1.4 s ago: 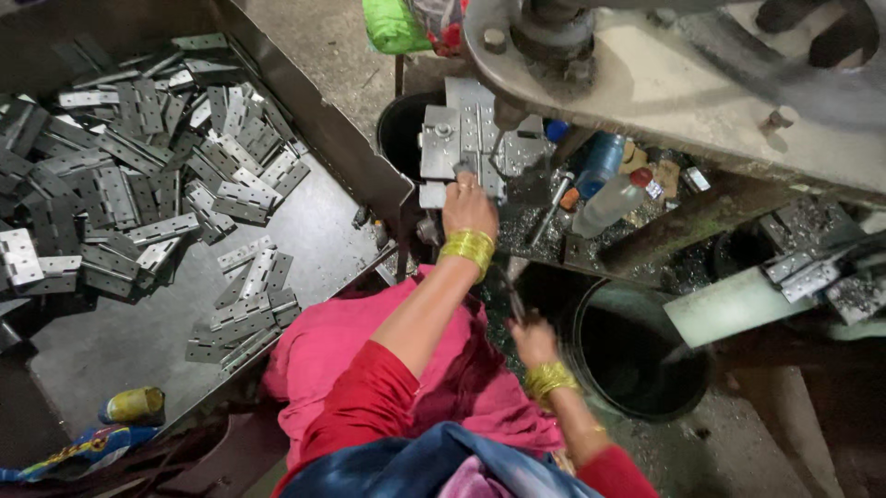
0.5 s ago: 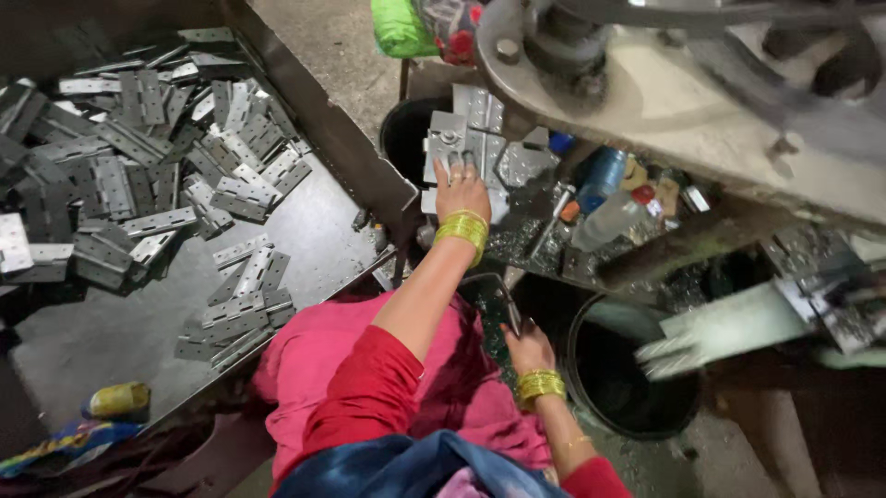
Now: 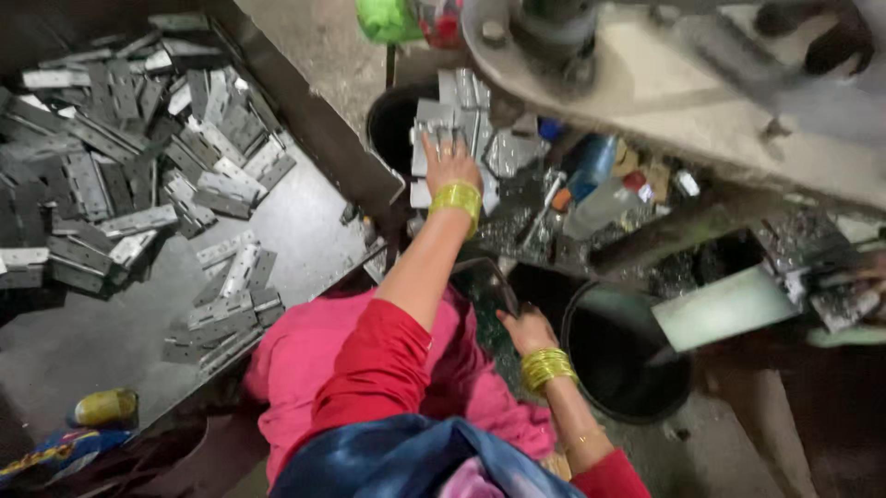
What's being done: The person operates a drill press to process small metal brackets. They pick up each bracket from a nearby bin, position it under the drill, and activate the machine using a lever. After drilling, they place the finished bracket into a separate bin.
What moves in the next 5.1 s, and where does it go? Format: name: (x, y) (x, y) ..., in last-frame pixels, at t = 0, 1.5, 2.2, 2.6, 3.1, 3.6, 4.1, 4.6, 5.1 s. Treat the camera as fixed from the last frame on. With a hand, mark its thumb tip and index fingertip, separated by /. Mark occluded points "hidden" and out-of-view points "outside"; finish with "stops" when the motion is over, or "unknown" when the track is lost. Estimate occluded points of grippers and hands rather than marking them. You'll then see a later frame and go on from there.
curved metal drill press lever: (501, 284) (499, 243) (498, 294) (498, 291) (504, 291) (495, 240) (512, 234) (512, 234) (505, 246)
steel hinge bracket: (471, 134) (469, 85) (469, 85) (469, 85) hidden hidden hidden hidden hidden
steel hinge bracket: hidden (472, 187) (472, 156) (471, 140) (473, 131) (469, 121) stops
steel hinge bracket: hidden hidden hidden hidden hidden (241, 275) (259, 269) (384, 266) (495, 199)
left hand: (465, 177)/(464, 160) (474, 227)/(467, 224) (479, 186)/(466, 172) (473, 176)/(467, 166) (478, 168)/(469, 155) (276, 248)/(273, 246) (274, 254)/(272, 232) (384, 268)/(379, 245) (467, 204)/(471, 200)
right hand: (502, 311)/(522, 309) (499, 256)/(517, 242) (497, 313)/(516, 312) (499, 311)/(518, 306) (501, 317)/(514, 316) (521, 250)/(539, 234) (412, 282)/(413, 257) (400, 286)/(400, 270) (506, 234)/(525, 215)

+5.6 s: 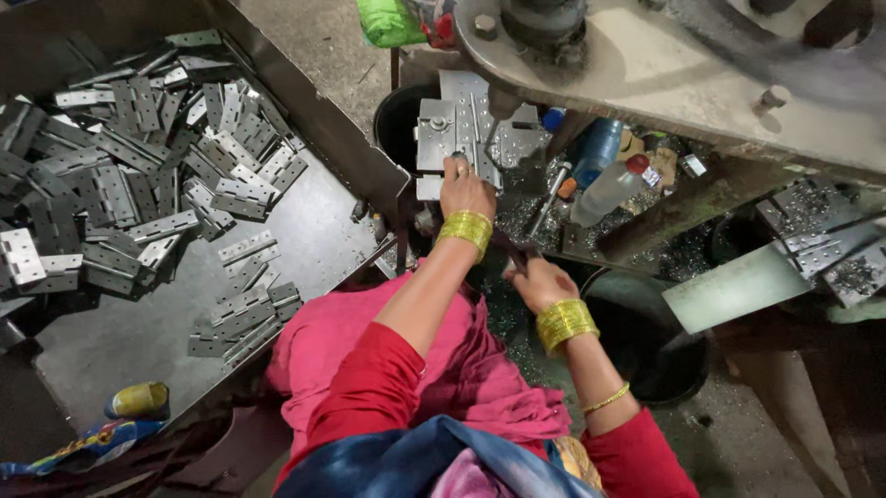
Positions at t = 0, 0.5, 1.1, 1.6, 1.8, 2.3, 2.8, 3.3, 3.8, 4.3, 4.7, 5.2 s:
curved metal drill press lever: (507, 246) (510, 270) (513, 278) (511, 261) (510, 283) (512, 245) (509, 239) (509, 285) (509, 283) (513, 281) (514, 276) (522, 275)
steel hinge bracket: (478, 166) (475, 150) (473, 132) (473, 125) (476, 123) (466, 84) (466, 84) (466, 84) (466, 84) hidden hidden hidden
steel hinge bracket: hidden hidden hidden hidden hidden (480, 199) (479, 179) (475, 164) (474, 150) (473, 137) (476, 128) (478, 127)
left hand: (486, 187)/(473, 186) (485, 184)/(467, 170) (470, 172)/(469, 164) (472, 159)/(468, 148) (474, 165)/(472, 153) (463, 224)/(468, 207) (483, 196)/(474, 185) (485, 196)/(478, 200) (485, 184)/(477, 172) (479, 178)/(473, 163) (489, 170)/(477, 151) (486, 168)/(475, 144)
right hand: (515, 279)/(526, 273) (509, 297)/(518, 287) (507, 301)/(523, 294) (513, 298)/(527, 295) (507, 304)/(524, 303) (529, 215)/(579, 186) (523, 234)/(546, 224) (503, 302)/(523, 295) (509, 300)/(524, 295) (513, 306)/(526, 299) (517, 308)/(528, 300) (515, 297)/(528, 304)

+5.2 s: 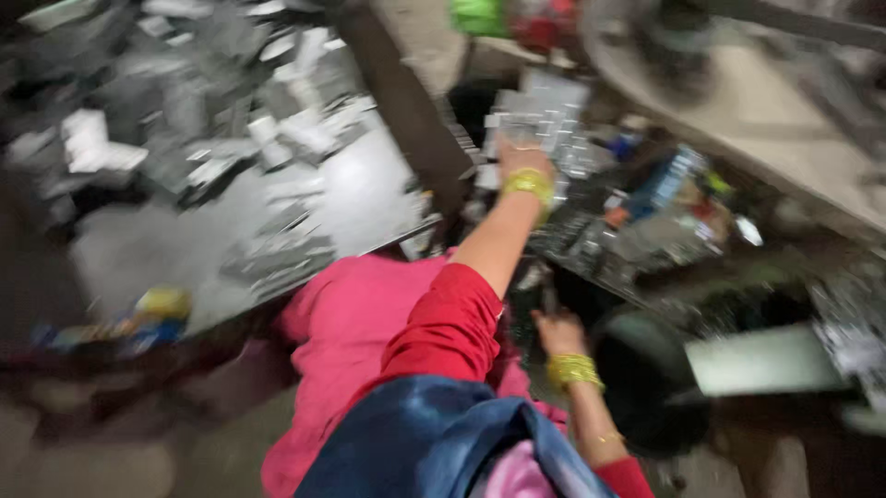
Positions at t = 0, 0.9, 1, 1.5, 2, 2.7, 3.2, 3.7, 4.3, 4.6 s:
curved metal drill press lever: (547, 290) (553, 237) (549, 237) (560, 251) (541, 284) (532, 296) (534, 291) (538, 280) (567, 252) (565, 256)
steel hinge bracket: hidden (276, 244) (283, 224) (534, 182) (533, 169) (541, 152) (540, 141) (547, 128) (544, 121) (542, 116)
left hand: (546, 176)/(540, 150) (251, 259)/(247, 252) (271, 236)/(270, 227) (540, 222)/(530, 214) (529, 207)/(522, 202) (542, 194)/(527, 174) (535, 172)/(532, 162) (534, 159)/(531, 138) (524, 177)/(524, 164) (521, 156)/(527, 129)
right hand: (535, 309)/(545, 320) (578, 234)/(598, 226) (572, 239)/(597, 229) (558, 262)/(579, 256) (525, 308)/(541, 294) (530, 309)/(547, 307) (526, 314)/(543, 314) (528, 312)/(547, 313) (591, 237)/(631, 225) (591, 239)/(626, 230)

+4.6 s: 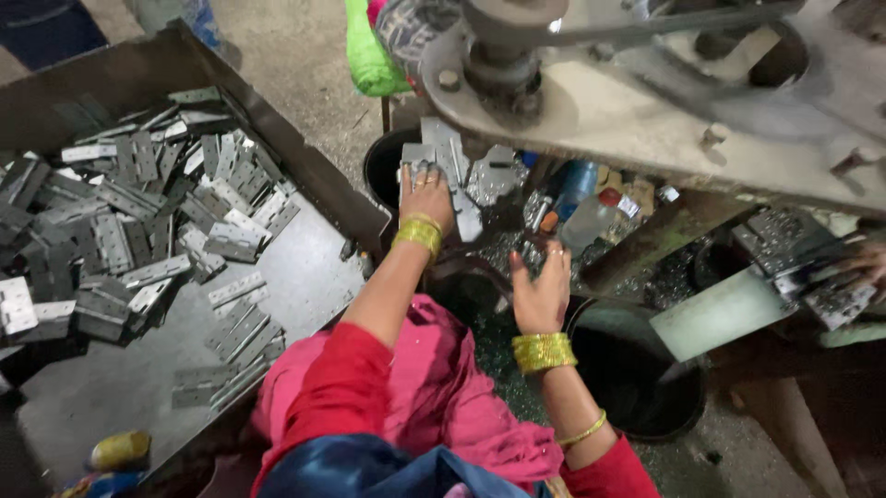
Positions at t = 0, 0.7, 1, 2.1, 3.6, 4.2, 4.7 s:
curved metal drill press lever: (496, 277) (492, 274) (500, 289) (495, 293) (510, 314) (472, 253) (474, 269)
steel hinge bracket: hidden (460, 241) (475, 192) (458, 205) (457, 169) (443, 159) (443, 159)
steel hinge bracket: hidden hidden hidden hidden hidden (253, 318) (287, 306)
left hand: (442, 195)/(440, 170) (437, 273)/(446, 252) (478, 215)/(478, 200) (466, 234)/(453, 232) (466, 194)/(466, 171) (251, 337)/(239, 322) (272, 313)/(273, 301)
right hand: (513, 254)/(542, 237) (516, 261)/(528, 252) (518, 279)/(527, 276) (500, 325)/(518, 319) (504, 340)/(519, 339) (505, 257)/(518, 254) (497, 283)/(512, 280)

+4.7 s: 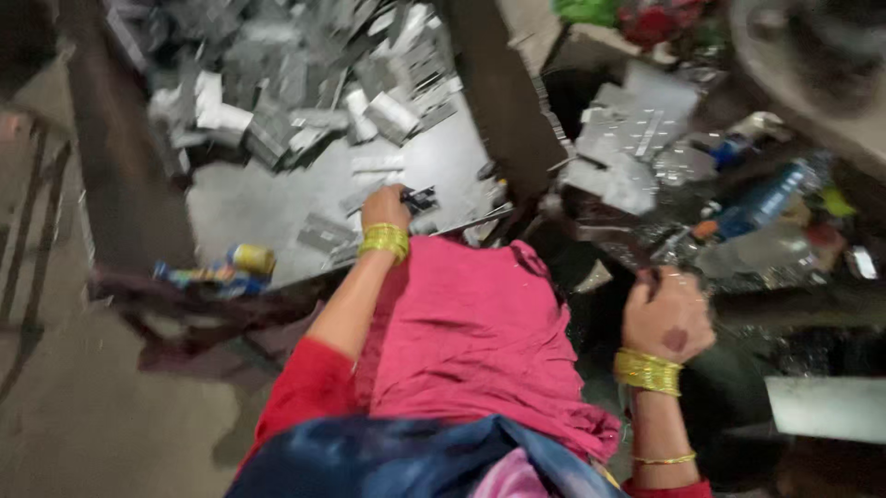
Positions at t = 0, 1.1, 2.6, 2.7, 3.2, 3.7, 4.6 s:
curved metal drill press lever: (623, 246) (618, 264) (607, 283) (598, 297) (598, 295) (637, 247) (634, 243)
steel hinge bracket: (417, 201) (617, 179) (633, 141) (633, 140) (639, 126) hidden hidden
left hand: (402, 202)/(406, 191) (611, 208)/(599, 199) (620, 174)/(613, 159) (612, 179)/(614, 165) (621, 163)/(617, 148) (603, 219)/(613, 174) (615, 202)/(604, 198)
right hand: (643, 271)/(659, 274) (598, 284)/(624, 286) (596, 313)/(613, 319) (593, 314)/(613, 320) (585, 318)/(602, 324) (651, 255)/(660, 254) (632, 255)/(644, 252)

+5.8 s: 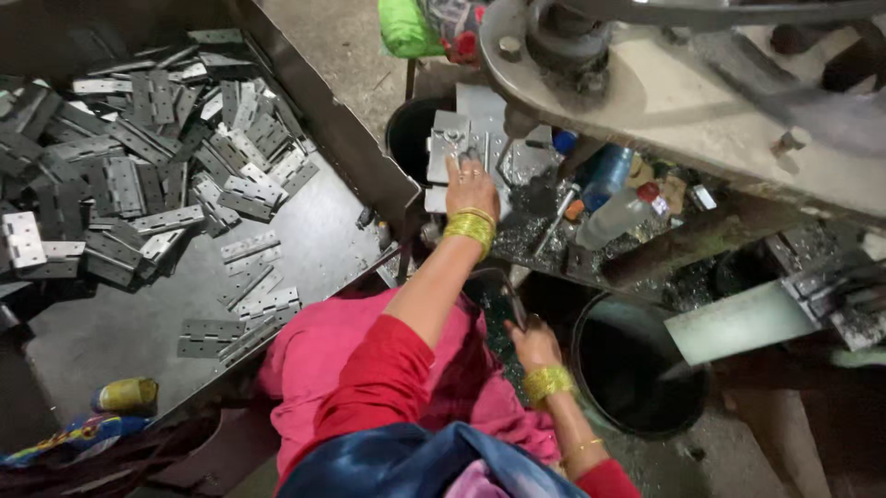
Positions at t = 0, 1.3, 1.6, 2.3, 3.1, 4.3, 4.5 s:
curved metal drill press lever: (511, 297) (507, 236) (514, 242) (508, 267) (507, 258) (515, 271) (511, 294)
steel hinge bracket: (485, 155) (481, 132) stops
steel hinge bracket: hidden (271, 273) (319, 251) (484, 200) (486, 183) (485, 153) (484, 151)
shiny steel hinge bracket: (249, 246) (249, 246) (272, 232) (275, 243) stops
left hand: (486, 187)/(479, 174) (266, 283)/(238, 265) (302, 254)/(308, 244) (486, 225)/(476, 209) (491, 211)/(473, 191) (489, 186)/(477, 173) (484, 186)/(481, 175)
right hand: (514, 315)/(532, 316) (543, 223)/(566, 222) (540, 248)/(564, 244) (508, 281)/(526, 269) (506, 275)/(524, 264) (513, 311)/(529, 311) (506, 318)/(524, 314)

